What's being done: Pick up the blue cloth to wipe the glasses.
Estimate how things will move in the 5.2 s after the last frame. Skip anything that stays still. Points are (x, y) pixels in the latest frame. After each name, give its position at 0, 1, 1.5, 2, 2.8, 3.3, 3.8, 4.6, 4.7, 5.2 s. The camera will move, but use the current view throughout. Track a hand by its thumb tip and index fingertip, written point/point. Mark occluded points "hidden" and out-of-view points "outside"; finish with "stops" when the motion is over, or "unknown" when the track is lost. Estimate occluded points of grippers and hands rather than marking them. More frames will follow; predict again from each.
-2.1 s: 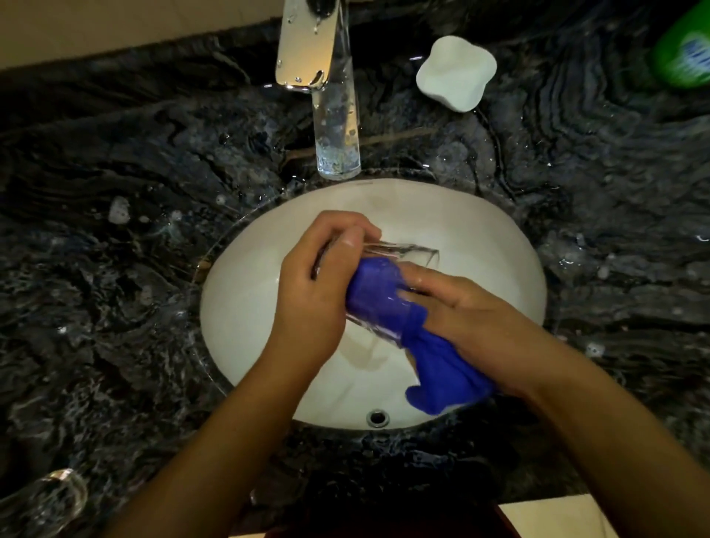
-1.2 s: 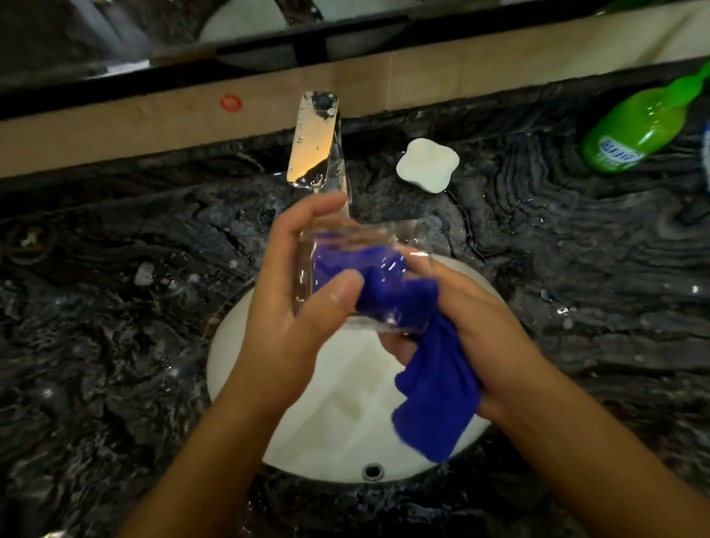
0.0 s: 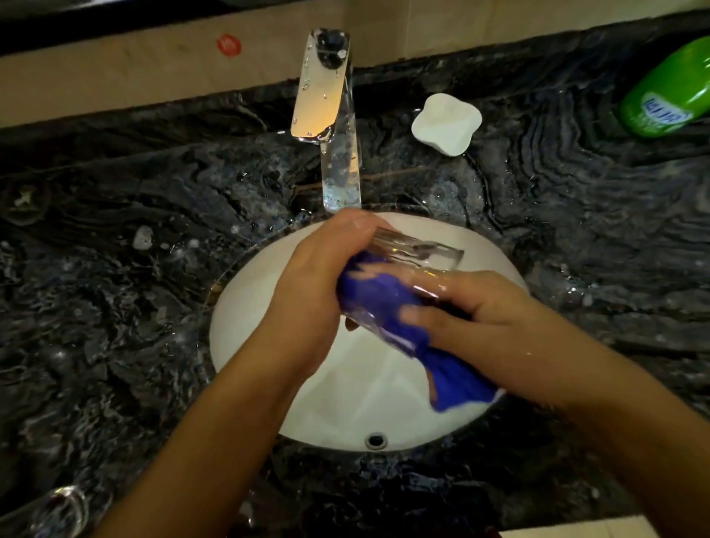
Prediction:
blue cloth: (413, 331) (476, 338) (423, 298) (452, 276) (441, 305) (455, 286) (395, 299) (419, 361) (435, 359) (418, 366)
faceted clear glass tumbler: (397, 288) (425, 272) (411, 272) (371, 255) (426, 268) (409, 276) (357, 275) (385, 285) (379, 283) (385, 290)
left hand: (370, 224)/(391, 244) (380, 214)/(412, 209) (376, 211)/(416, 231) (351, 245)/(400, 236) (368, 271)/(410, 224) (382, 245)/(390, 275) (312, 250)/(359, 270) (333, 245)/(354, 268) (326, 244)/(352, 271) (359, 260)/(374, 289)
right hand: (392, 307)/(359, 290) (452, 267)/(421, 260) (411, 279)/(380, 246) (477, 244)/(470, 223) (464, 244)/(409, 236) (468, 235)/(437, 228) (397, 305)/(404, 292) (403, 282)/(392, 305) (414, 284)/(409, 289) (407, 328)/(395, 266)

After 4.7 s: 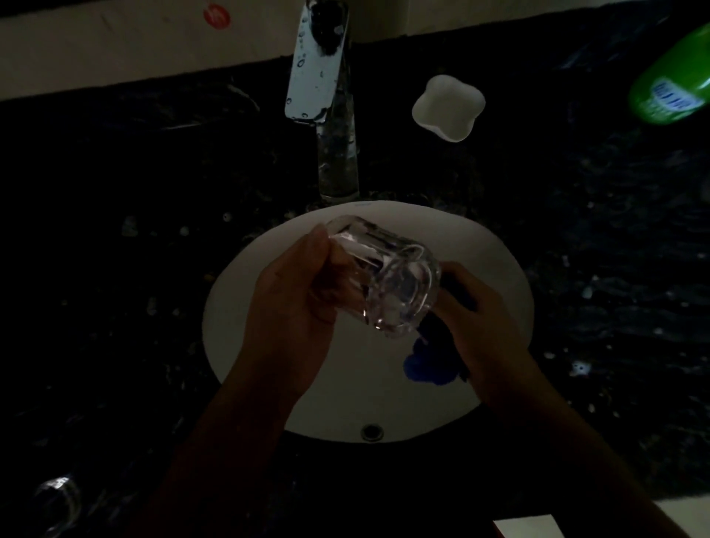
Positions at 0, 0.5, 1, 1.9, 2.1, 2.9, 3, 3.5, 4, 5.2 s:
blue cloth: (435, 353) (420, 363) (370, 467) outside outside outside outside outside outside outside
faceted clear glass tumbler: (379, 275) (386, 281) (307, 357) outside outside outside outside outside (131, 532) (132, 531)
smooth clear glass tumbler: (50, 506) (50, 506) (50, 506) (50, 506) (50, 506) (50, 506) (50, 506) (50, 506) (50, 506) outside
left hand: (323, 234)/(351, 263) (359, 252)/(374, 282) outside/(205, 310) outside outside outside outside outside outside outside
right hand: (414, 275)/(409, 281) (409, 324)/(396, 258) (356, 472)/(317, 292) outside outside outside outside (142, 529)/(123, 522) (155, 523)/(131, 519) (95, 531)/(65, 518)

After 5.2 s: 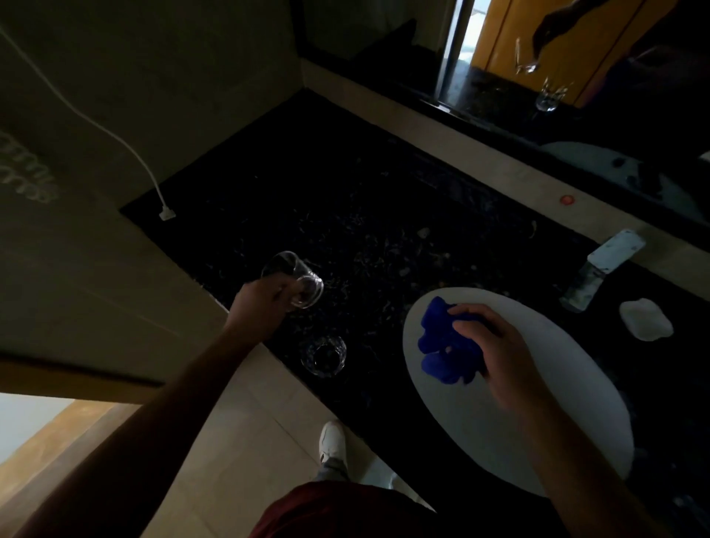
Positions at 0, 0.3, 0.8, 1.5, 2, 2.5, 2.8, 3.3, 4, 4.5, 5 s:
blue cloth: (447, 344) (456, 302) (530, 292) (585, 384) (562, 377) (532, 380) (555, 367) (530, 354) (549, 326) (540, 440) (558, 447)
smooth clear glass tumbler: (294, 281) (373, 273) (491, 323) (593, 335) (589, 329) (568, 318) (543, 304) (506, 351) (498, 333) (535, 379) (541, 387)
left hand: (300, 284)/(298, 294) (353, 271)/(365, 282) (466, 316)/(481, 328) (547, 320)/(570, 346) (548, 272)/(532, 319) (551, 298)/(576, 317) (541, 299)/(570, 308) (508, 296)/(539, 323) (484, 285)/(515, 332) (539, 311)/(520, 369) (568, 329)/(536, 371)
right hand: (456, 323)/(452, 311) (474, 291)/(469, 267) (518, 299)/(517, 267) (703, 325)/(594, 299) (676, 336)/(572, 292) (620, 330)/(557, 307) (570, 341)/(601, 310) (514, 319)/(514, 290) (534, 343)/(547, 300) (561, 335)/(523, 332) (573, 380)/(505, 356)

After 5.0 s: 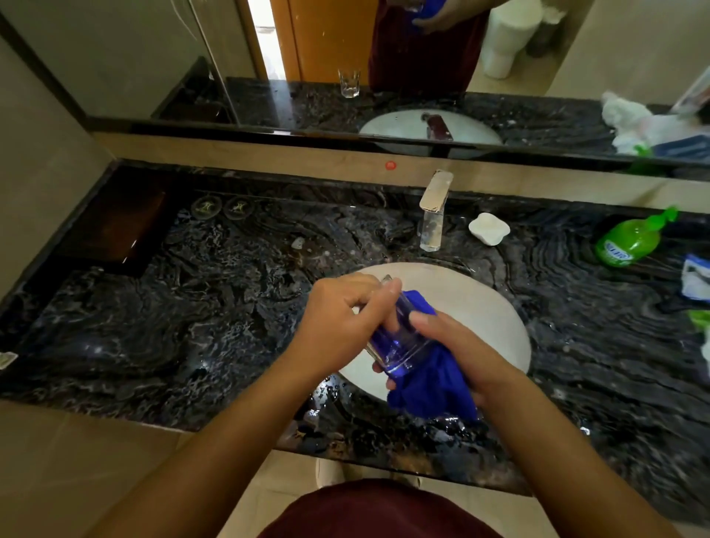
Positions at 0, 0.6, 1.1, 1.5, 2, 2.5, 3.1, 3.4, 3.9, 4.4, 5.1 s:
blue cloth: (427, 372) (418, 336) (438, 310) (447, 328) (447, 311) (386, 329) (388, 347) (417, 347) (426, 338) (381, 331) (437, 328)
smooth clear glass tumbler: (396, 333) (389, 291) (389, 301) (400, 313) (381, 315) (375, 319) (374, 325) (379, 318) (375, 305) (383, 341) (394, 298)
left hand: (391, 277)/(389, 322) (411, 288)/(371, 243) (410, 308)/(368, 242) (412, 340)/(400, 262) (342, 282)/(378, 308) (349, 280)/(376, 306) (353, 274)/(370, 303) (337, 271)/(365, 277) (352, 290)/(355, 265) (369, 281)/(391, 314) (376, 287)/(370, 261)
right hand: (402, 317)/(373, 320) (427, 283)/(402, 279) (435, 285)/(441, 254) (428, 310)/(427, 276) (457, 278)/(438, 259) (388, 354)/(366, 311) (392, 343)/(370, 313) (404, 321)/(376, 306) (415, 302)/(391, 304) (412, 363)/(363, 343) (431, 272)/(418, 281)

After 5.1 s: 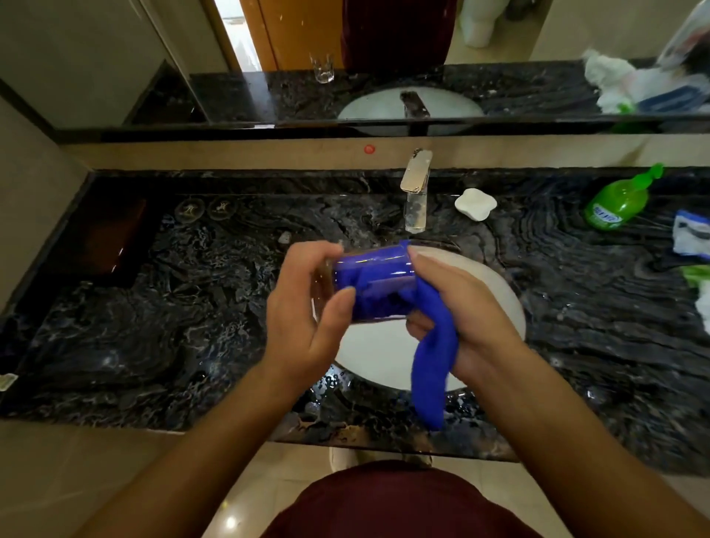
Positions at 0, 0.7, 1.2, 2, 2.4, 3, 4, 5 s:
blue cloth: (416, 311) (356, 308) (377, 298) (394, 318) (426, 295) (400, 328) (447, 275) (400, 286)
smooth clear glass tumbler: (366, 285) (358, 312) (369, 321) (362, 292) (345, 270) (352, 290) (326, 252) (385, 310)
left hand: (345, 276)/(341, 250) (339, 260)/(367, 290) (363, 301)/(388, 337) (325, 248)/(349, 245) (304, 237)/(331, 244) (324, 232)/(352, 242) (282, 243)/(323, 257) (356, 263)/(366, 264)
right hand: (406, 255)/(393, 265) (403, 328)/(373, 338) (387, 278)/(365, 290) (378, 293)/(383, 326) (405, 272)/(413, 284) (377, 325)/(351, 306) (448, 251)/(449, 255) (378, 311)/(380, 258)

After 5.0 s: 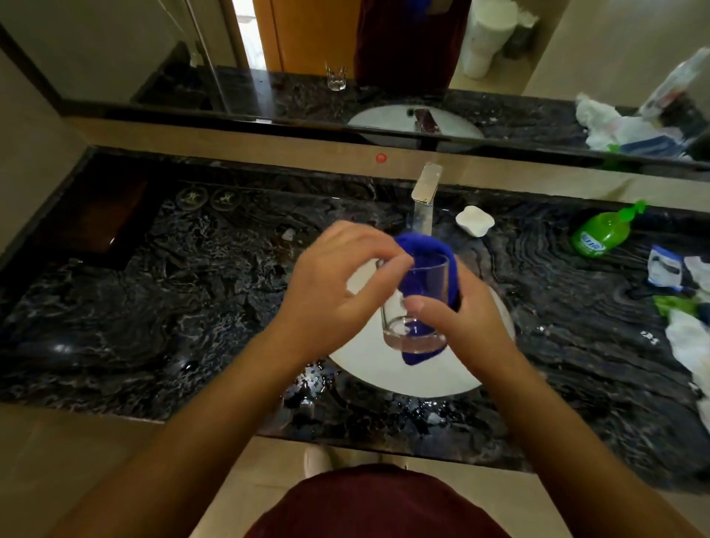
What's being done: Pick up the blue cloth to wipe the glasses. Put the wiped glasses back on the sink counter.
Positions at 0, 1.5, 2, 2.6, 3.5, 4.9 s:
blue cloth: (429, 283) (463, 304) (467, 314) (491, 331) (310, 318) (271, 329)
smooth clear glass tumbler: (415, 303) (411, 261) (440, 262) (467, 296) (130, 358) (167, 394)
left hand: (396, 256)/(400, 258) (387, 224)/(400, 264) (412, 219)/(428, 261) (457, 288)/(458, 262) (109, 352)/(124, 342) (152, 389)/(162, 383)
right hand: (410, 303)/(408, 255) (458, 272)/(455, 286) (477, 263)/(431, 286) (512, 265)/(438, 307) (302, 293)/(298, 298) (265, 308)/(262, 310)

